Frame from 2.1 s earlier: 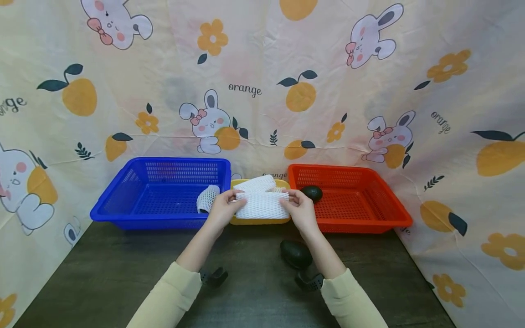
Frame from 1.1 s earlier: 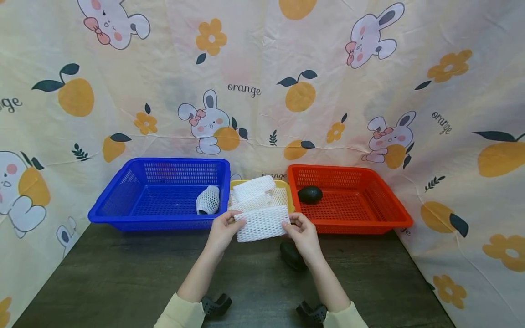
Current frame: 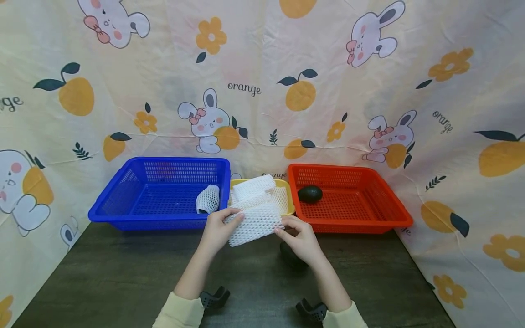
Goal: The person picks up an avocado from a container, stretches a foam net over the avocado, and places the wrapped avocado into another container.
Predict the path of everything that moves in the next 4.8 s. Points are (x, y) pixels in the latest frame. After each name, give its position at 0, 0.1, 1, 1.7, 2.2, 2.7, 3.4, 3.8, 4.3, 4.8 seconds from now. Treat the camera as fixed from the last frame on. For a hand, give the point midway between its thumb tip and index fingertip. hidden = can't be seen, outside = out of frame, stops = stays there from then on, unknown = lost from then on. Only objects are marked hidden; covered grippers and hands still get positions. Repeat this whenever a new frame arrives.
left hand: (242, 215) (239, 214) (258, 226) (253, 225) (241, 219) (256, 228) (252, 229) (250, 230) (250, 228) (248, 226)
right hand: (274, 229) (274, 230) (274, 229) (275, 227) (274, 231) (273, 230) (273, 230) (280, 225) (287, 225) (291, 234)

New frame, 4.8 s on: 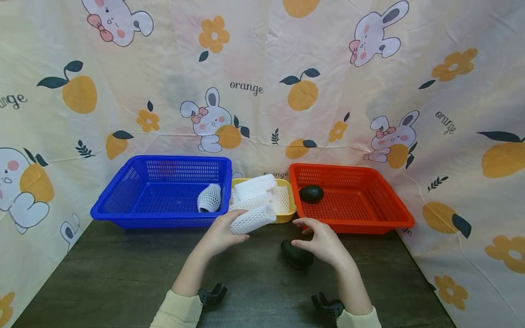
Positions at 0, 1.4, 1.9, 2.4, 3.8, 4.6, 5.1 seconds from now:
dark green avocado: (297, 254) (296, 253) (295, 254) (294, 246) (303, 222) (300, 221) (298, 220)
right hand: (292, 233) (297, 255) (294, 254) (293, 246) (305, 220) (305, 217) (305, 215)

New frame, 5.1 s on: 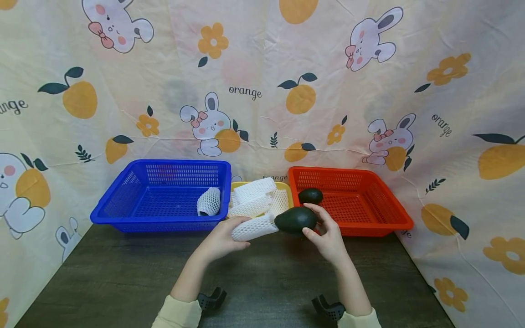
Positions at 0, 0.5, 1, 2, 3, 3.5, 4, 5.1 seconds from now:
white foam net sleeve: (254, 228) (256, 229) (257, 230) (257, 231) (257, 229) (259, 230) (260, 233) (264, 236)
dark green avocado: (295, 220) (291, 223) (283, 227) (273, 229) (269, 229) (266, 230) (263, 233) (263, 236)
left hand: (251, 234) (253, 234) (252, 234) (255, 233) (255, 230) (257, 231) (259, 233) (263, 235)
right hand: (304, 217) (296, 220) (286, 224) (279, 230) (282, 230) (281, 229) (280, 232) (278, 236)

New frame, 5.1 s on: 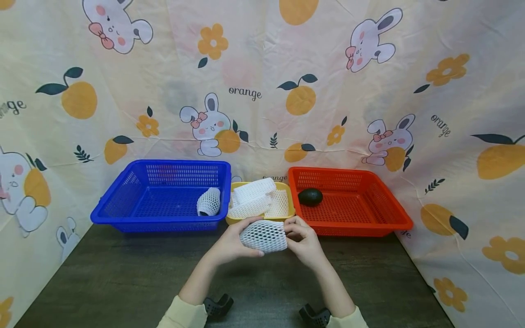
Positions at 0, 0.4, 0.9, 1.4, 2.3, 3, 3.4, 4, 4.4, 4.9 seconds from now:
white foam net sleeve: (264, 236) (264, 235) (261, 235) (260, 232) (263, 224) (258, 223) (254, 222) (250, 224) (242, 221) (222, 213)
dark green avocado: (263, 236) (264, 235) (261, 235) (261, 232) (263, 224) (258, 223) (255, 222) (251, 224) (243, 222) (223, 214)
left hand: (263, 235) (260, 236) (260, 235) (254, 228) (251, 223) (255, 223) (252, 225) (248, 225) (238, 220) (219, 213)
right hand: (278, 236) (283, 228) (272, 234) (274, 232) (278, 227) (271, 229) (267, 230) (267, 233) (270, 233) (294, 226)

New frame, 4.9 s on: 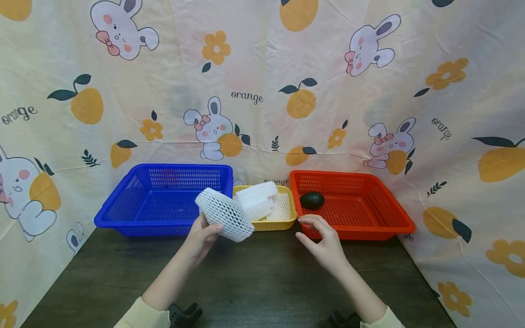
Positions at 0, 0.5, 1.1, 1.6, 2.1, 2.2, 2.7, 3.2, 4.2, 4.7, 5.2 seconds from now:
white foam net sleeve: (225, 215) (210, 206) (195, 189) (190, 187) (191, 191) (191, 192) (189, 196) (189, 201) stops
dark green avocado: (226, 216) (211, 207) (196, 191) (190, 189) (191, 193) (191, 194) (189, 198) (188, 203) stops
left hand: (221, 215) (207, 205) (191, 185) (187, 184) (188, 188) (187, 188) (184, 194) (185, 201) (186, 206) (185, 205) (183, 201)
right hand: (297, 229) (312, 227) stops

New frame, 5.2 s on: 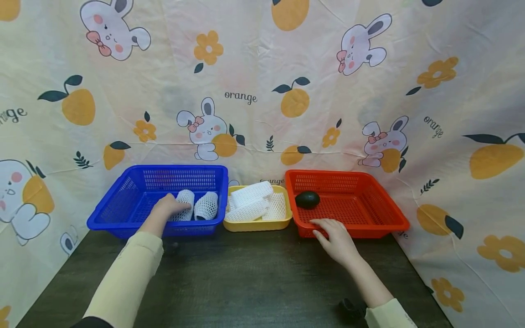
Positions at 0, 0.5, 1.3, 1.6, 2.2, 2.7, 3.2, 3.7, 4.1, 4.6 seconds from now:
left hand: (177, 202) (183, 198) (209, 224) stops
right hand: (311, 227) (313, 226) (317, 208) (316, 201) (314, 190) (313, 189) (307, 192) (303, 196) (304, 201) (305, 204)

